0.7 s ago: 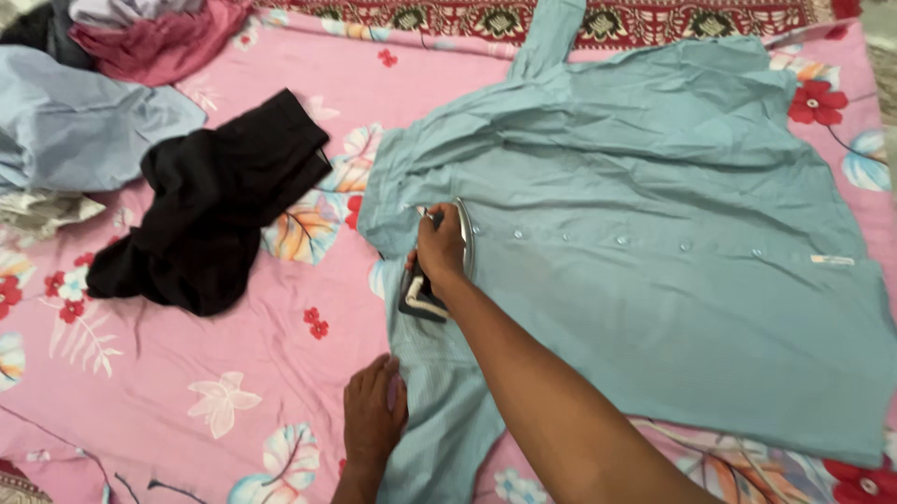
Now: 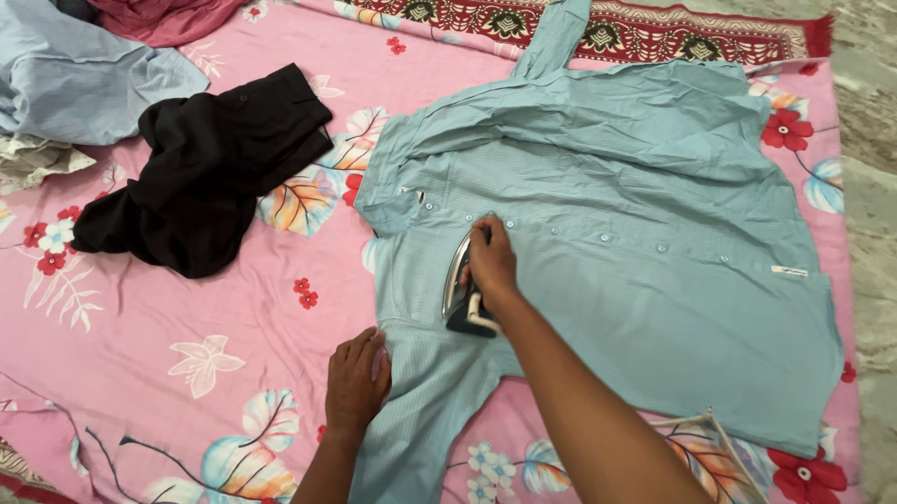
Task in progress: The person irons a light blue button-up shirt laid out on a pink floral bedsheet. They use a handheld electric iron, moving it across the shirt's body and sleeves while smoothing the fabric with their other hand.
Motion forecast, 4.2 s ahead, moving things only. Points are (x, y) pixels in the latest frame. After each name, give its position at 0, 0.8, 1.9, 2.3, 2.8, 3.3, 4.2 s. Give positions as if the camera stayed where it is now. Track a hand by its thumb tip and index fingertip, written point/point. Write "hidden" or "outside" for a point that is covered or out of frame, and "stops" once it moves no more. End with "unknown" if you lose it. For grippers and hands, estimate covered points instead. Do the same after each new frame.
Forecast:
electric iron with white cord: (474, 283) (481, 271) (532, 285) (547, 306) (579, 261) (605, 309) (666, 332)
left hand: (385, 353)/(382, 333) (386, 356)/(384, 335) (392, 351)/(388, 329) (395, 349)/(392, 326) (392, 337)/(389, 330) (510, 293)/(489, 246) (507, 293)/(487, 246)
right hand: (475, 230)/(474, 228) (476, 215)/(476, 217) (527, 239)/(525, 238) (553, 256)/(549, 255) (579, 216)/(580, 215) (609, 271)/(613, 258) (670, 296)/(671, 276)

